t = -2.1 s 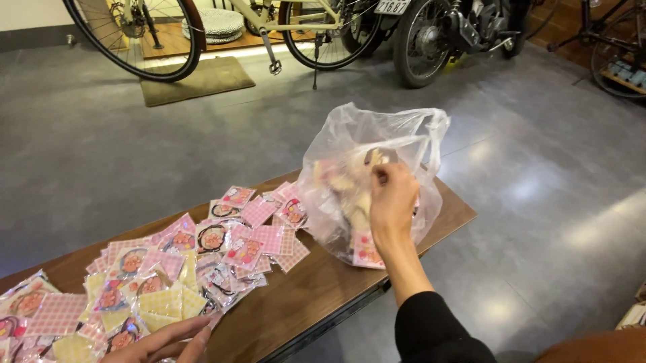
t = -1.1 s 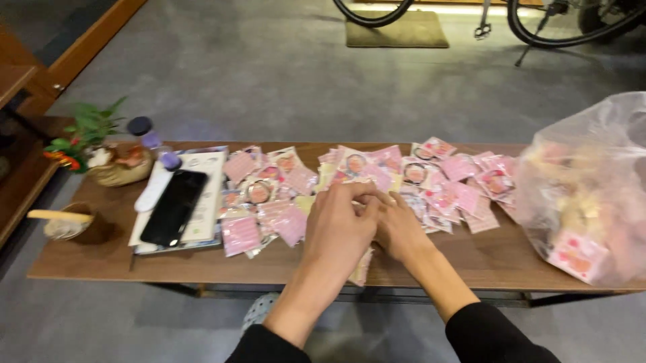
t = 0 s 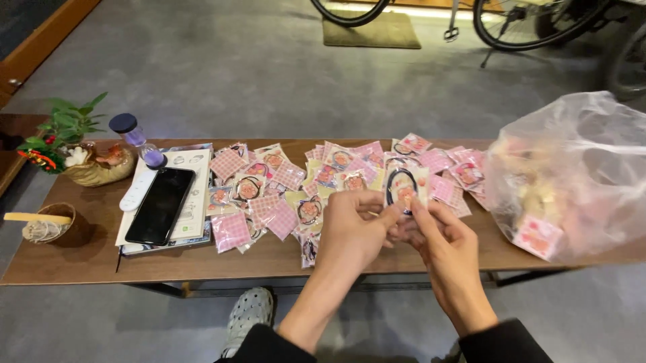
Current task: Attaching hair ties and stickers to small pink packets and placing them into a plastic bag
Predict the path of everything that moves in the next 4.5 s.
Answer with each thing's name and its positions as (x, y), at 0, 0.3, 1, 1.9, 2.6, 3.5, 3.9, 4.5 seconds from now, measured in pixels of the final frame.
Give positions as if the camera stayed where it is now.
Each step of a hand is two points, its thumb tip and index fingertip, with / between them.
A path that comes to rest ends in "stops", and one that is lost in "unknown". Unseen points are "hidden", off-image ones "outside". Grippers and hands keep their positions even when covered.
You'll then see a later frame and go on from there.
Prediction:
yellow gingham packet: (406, 189) (424, 195) (452, 212) (438, 232) (438, 238) (443, 222) (439, 223) (435, 225)
black hair tie: (402, 189) (419, 194) hidden hidden hidden hidden hidden hidden
left hand: (407, 204)/(402, 220) (424, 205)/(412, 208) (459, 215)/(453, 202) (447, 238)/(436, 207) (440, 235)/(443, 217) (443, 226)/(430, 204) (438, 226)/(432, 203) (435, 228)/(428, 205)
right hand: (416, 206)/(405, 206) (432, 211)/(425, 213) (450, 244)/(455, 217) (449, 231)/(447, 221) (452, 238)/(450, 230) (480, 218)/(477, 215) (472, 219)/(448, 218) (462, 227)/(452, 229)

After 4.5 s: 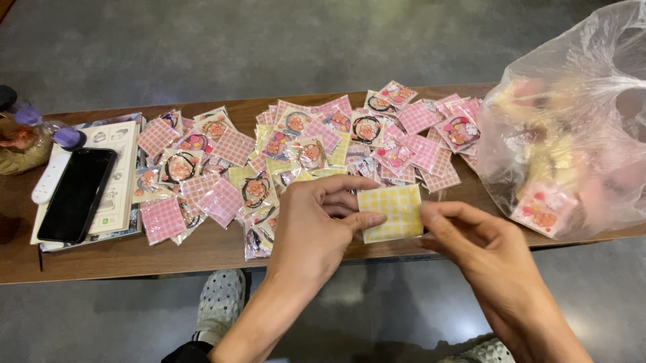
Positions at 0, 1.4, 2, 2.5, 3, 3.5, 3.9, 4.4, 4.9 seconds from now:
yellow gingham packet: (391, 213) (421, 219) (427, 226) (427, 226) (428, 229) (429, 230) (420, 216) (403, 228) (409, 224)
left hand: (388, 218)/(381, 187) (410, 226)/(410, 219) (414, 233)/(414, 223) (414, 233)/(416, 222) (416, 237)/(413, 229) (415, 236)/(416, 226) (409, 222)/(409, 212) (406, 204)/(405, 216) (386, 189)/(398, 190)
right hand: (428, 214)/(416, 215) (437, 203)/(438, 225) (432, 205)/(473, 239) (430, 206)/(482, 240) (435, 205)/(423, 216) (432, 207)/(450, 229) (437, 204)/(435, 215) (431, 212)/(417, 217) (439, 204)/(426, 215)

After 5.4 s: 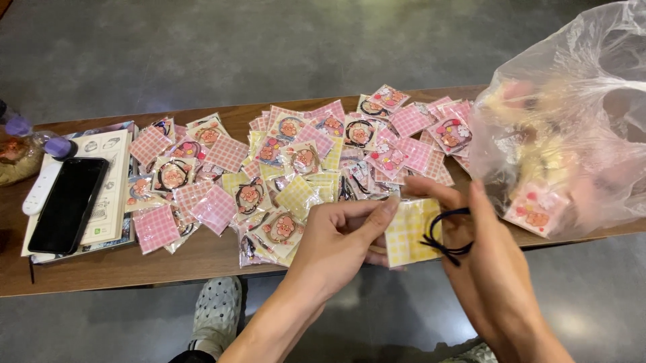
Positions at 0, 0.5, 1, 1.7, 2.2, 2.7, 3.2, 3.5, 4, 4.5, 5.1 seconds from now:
yellow gingham packet: (413, 232) (407, 229) (407, 228) (402, 221) (399, 222) (384, 224) (388, 224) (391, 225) (400, 230) (415, 235) (408, 236)
black hair tie: (450, 234) (482, 238) (471, 238) (473, 238) (474, 235) (468, 237) (469, 236) (472, 236) (489, 225) (501, 230) (488, 237)
left hand: (396, 203)/(407, 204) (400, 216)/(400, 220) (397, 207)/(395, 226) (379, 191)/(384, 182) (373, 191)/(377, 185) (400, 212)/(400, 207) (397, 214)/(402, 208) (396, 215)/(399, 206) (395, 212)/(405, 211) (409, 221)/(417, 212) (411, 227)/(411, 217)
right hand: (473, 183)/(409, 180) (470, 190)/(440, 191) (425, 210)/(414, 221) (427, 206)/(420, 233) (428, 207)/(413, 217) (419, 213)/(404, 214) (419, 212)/(404, 216) (440, 203)/(411, 211) (543, 177)/(459, 180) (542, 176)/(477, 178) (532, 180)/(476, 175)

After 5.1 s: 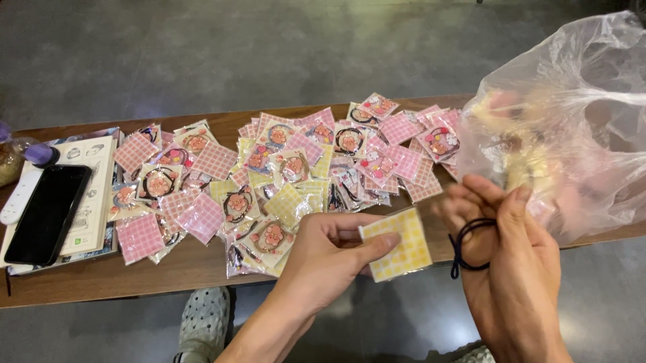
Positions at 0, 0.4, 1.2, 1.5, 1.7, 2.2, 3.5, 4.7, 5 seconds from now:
yellow gingham packet: (396, 245) (408, 255) (405, 257) (404, 258) (394, 269) (377, 220) hidden hidden hidden
black hair tie: (475, 245) (438, 257) hidden hidden hidden (387, 223) hidden hidden hidden
cartoon packet with dark hair tie: hidden hidden hidden hidden hidden hidden hidden (346, 222) (377, 234)
left hand: (399, 235)/(399, 225) (420, 256)/(421, 242) (408, 236)/(425, 252) (413, 249)/(415, 240) (415, 261)/(416, 243) (376, 213)/(364, 193) (265, 162)/(274, 141) (267, 217)/(275, 198) (369, 235)/(360, 208)
right hand: (517, 188)/(462, 183) (470, 197)/(397, 196) (395, 231)/(387, 191) (429, 222)/(392, 179) (433, 228)/(387, 179) (414, 221)/(403, 212) (298, 213)/(296, 184) (370, 191)/(366, 210) (393, 202)/(382, 198)

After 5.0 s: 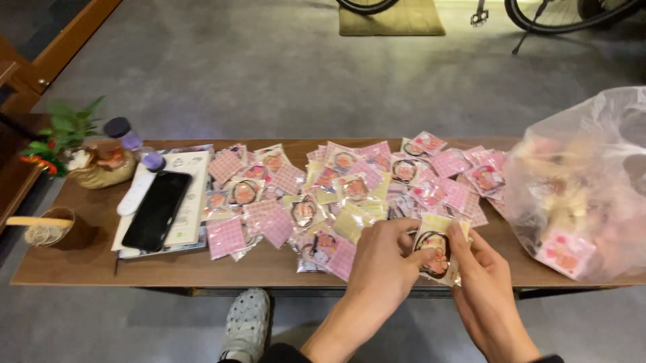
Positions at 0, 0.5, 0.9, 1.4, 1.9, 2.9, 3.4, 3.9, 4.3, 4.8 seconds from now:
yellow gingham packet: hidden (492, 239) (517, 226) (469, 228) (454, 227) (453, 222) (459, 232) (457, 229) (458, 231) (454, 225)
cartoon packet with dark hair tie: (437, 251) (447, 227) (427, 232) (416, 234) (432, 260) (442, 271) (443, 276) (447, 278) (449, 281) (446, 276)
yellow gingham packet: hidden (482, 207) hidden hidden hidden hidden (445, 229) (444, 227) (446, 229) (442, 224)
left hand: (434, 250)/(424, 229) (463, 220)/(449, 214) (435, 226)/(413, 221) (438, 224)/(448, 216) (453, 217)/(460, 224) (463, 225)/(470, 249) (468, 248)/(472, 260) (470, 234)/(471, 267) (467, 238)/(469, 273) (465, 231)/(472, 265)
right hand: (452, 226)/(439, 222) (512, 241)/(506, 234) (546, 229)/(555, 222) (498, 231)/(484, 221) (474, 235)/(467, 223) (461, 242)/(455, 225) (467, 247)/(463, 233) (464, 246)/(460, 233) (466, 248)/(463, 236) (460, 247)/(455, 233)

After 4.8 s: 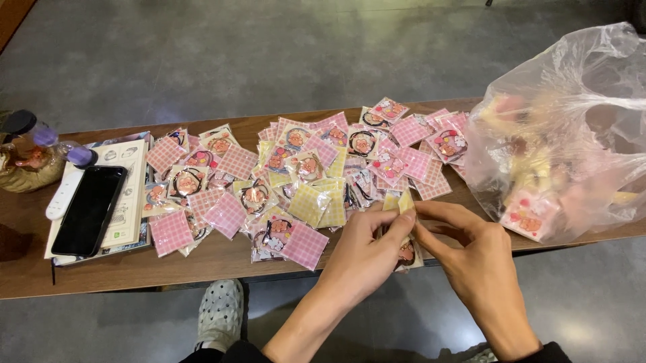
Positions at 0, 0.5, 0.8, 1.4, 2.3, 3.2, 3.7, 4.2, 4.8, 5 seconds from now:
yellow gingham packet: (405, 204) (412, 209) (413, 210) (415, 217) (423, 222) (423, 208) (425, 205) (410, 194) (428, 206) (427, 210)
cartoon packet with dark hair tie: (408, 254) (414, 260) (415, 274) (415, 302) stops
yellow gingham packet: (391, 204) (397, 209) (391, 208) (394, 208) (400, 246) (399, 245) (398, 241) (392, 234) (400, 247) (399, 251)
tan hair tie: hidden hidden hidden hidden hidden hidden hidden (512, 199) (491, 231) (491, 230)
left hand: (413, 210)/(423, 245) (420, 221)/(426, 249) (412, 216)/(417, 234) (412, 219)/(412, 239) (410, 220)/(423, 223) (406, 209)/(411, 234) (405, 209)/(412, 230) (395, 197)/(405, 222) (420, 220)/(421, 233) (421, 227)/(413, 239)
right hand: (412, 227)/(409, 211) (419, 228)/(418, 213) (426, 226)/(426, 211) (432, 220)/(432, 211) (452, 208)/(455, 204) (468, 199)/(477, 192) (459, 197)/(430, 194) (527, 198)/(535, 196) (442, 211)/(450, 222) (445, 210)/(447, 221)

